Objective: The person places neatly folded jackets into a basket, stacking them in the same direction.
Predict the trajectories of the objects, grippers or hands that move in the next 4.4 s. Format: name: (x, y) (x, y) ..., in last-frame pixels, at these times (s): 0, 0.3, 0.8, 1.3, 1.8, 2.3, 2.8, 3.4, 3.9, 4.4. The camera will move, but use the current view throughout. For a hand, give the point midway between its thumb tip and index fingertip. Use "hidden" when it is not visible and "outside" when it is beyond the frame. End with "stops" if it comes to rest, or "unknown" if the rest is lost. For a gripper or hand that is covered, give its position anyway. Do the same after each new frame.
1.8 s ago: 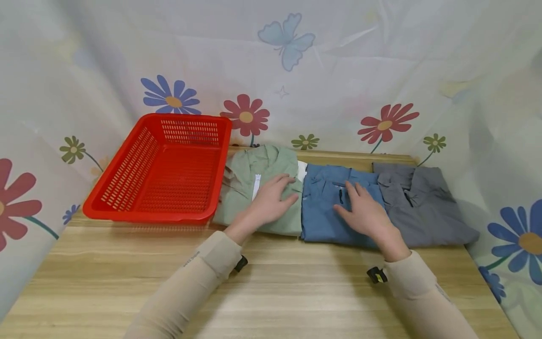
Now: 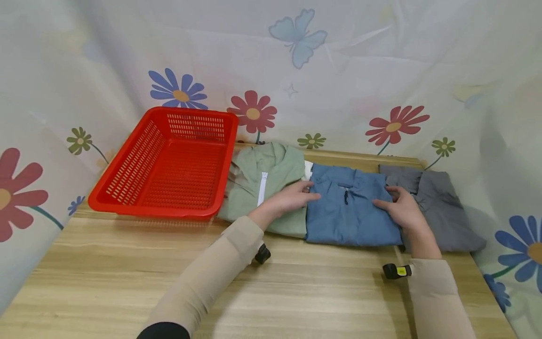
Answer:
folded blue jacket: (351, 205) (356, 207) (359, 210) (360, 211) (360, 214) (361, 214) (358, 212) (338, 201) (324, 194) (313, 191)
left hand: (310, 188) (315, 189) (320, 188) (322, 184) (321, 184) (321, 188) (318, 183) (300, 171) (286, 165) (274, 163)
right hand: (373, 191) (379, 189) (385, 196) (386, 203) (387, 207) (387, 206) (381, 199) (363, 189) (349, 182) (336, 176)

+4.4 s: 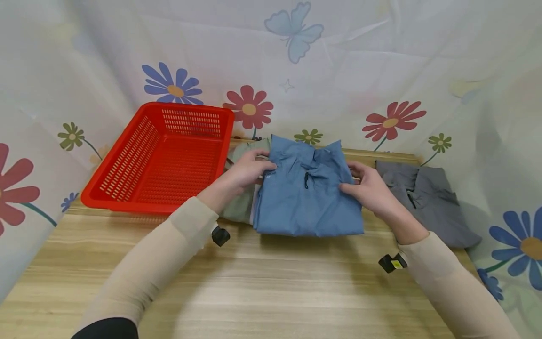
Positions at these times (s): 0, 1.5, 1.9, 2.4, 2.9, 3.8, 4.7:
folded blue jacket: (308, 188) (274, 177) (260, 175) (245, 171) (238, 172) (232, 170) (225, 169)
left hand: (270, 160) (235, 146) (225, 142) (212, 139) (205, 141) (198, 138) (189, 145)
right hand: (332, 173) (302, 161) (289, 159) (276, 158) (269, 163) (265, 161) (258, 154)

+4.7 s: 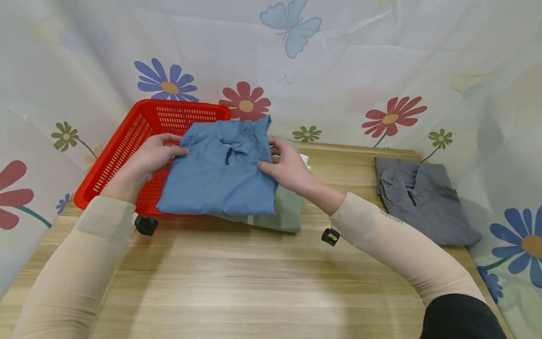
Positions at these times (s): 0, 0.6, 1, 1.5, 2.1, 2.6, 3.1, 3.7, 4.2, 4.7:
folded blue jacket: (221, 169) (217, 167) (210, 167) (202, 167) (197, 164) (195, 163) (192, 162) (189, 170) stops
left hand: (184, 144) (182, 149) (177, 149) (170, 146) (162, 140) (160, 135) (156, 131) (158, 143) (178, 151) (208, 160)
right hand: (255, 154) (249, 153) (245, 156) (241, 158) (242, 166) (243, 171) (242, 177) (244, 180) (246, 181) (249, 182)

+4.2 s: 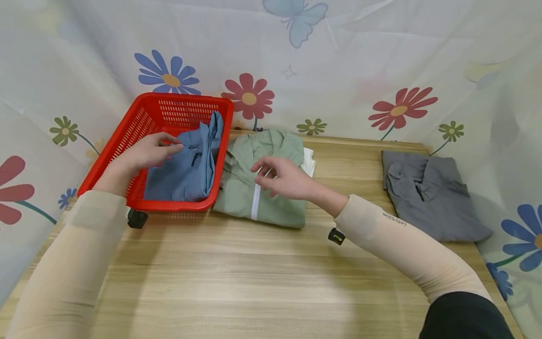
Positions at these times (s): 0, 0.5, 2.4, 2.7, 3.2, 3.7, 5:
folded blue jacket: (186, 168) (188, 166) (173, 160) stops
folded green jacket with white zipper: (263, 179) (263, 179) (263, 179) (263, 179) (272, 178) (277, 177) (295, 184)
left hand: (180, 146) (210, 155) (211, 179) (219, 160) (255, 181) (264, 185) (259, 189)
right hand: (250, 177) (253, 177) (268, 190) (266, 192) (267, 198) (275, 200) (318, 177)

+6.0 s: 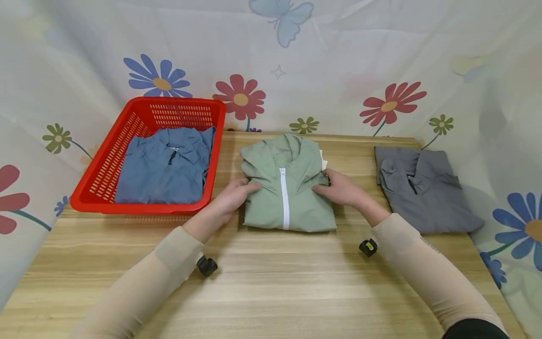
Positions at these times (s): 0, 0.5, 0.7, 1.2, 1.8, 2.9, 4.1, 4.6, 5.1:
folded green jacket with white zipper: (285, 184) (287, 184) (287, 185) (286, 187) (286, 186) (276, 173) (251, 167) (244, 168) (242, 168)
left hand: (253, 183) (253, 181) (252, 180) (251, 181) (252, 180) (241, 163) (216, 154) (209, 153) (206, 153)
right hand: (311, 180) (316, 173) (315, 175) (313, 177) (312, 171) (305, 158) (285, 154) (277, 157) (274, 158)

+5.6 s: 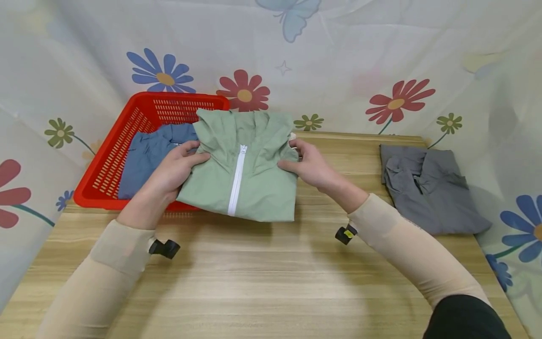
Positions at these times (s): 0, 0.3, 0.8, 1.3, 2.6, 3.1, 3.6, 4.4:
folded green jacket with white zipper: (241, 165) (242, 165) (238, 163) (237, 162) (229, 156) (226, 153) (215, 149) (217, 155)
left hand: (206, 148) (206, 148) (203, 146) (202, 146) (193, 139) (189, 138) (179, 133) (183, 144)
right hand: (276, 156) (275, 157) (273, 155) (272, 154) (265, 149) (262, 143) (254, 143) (256, 158)

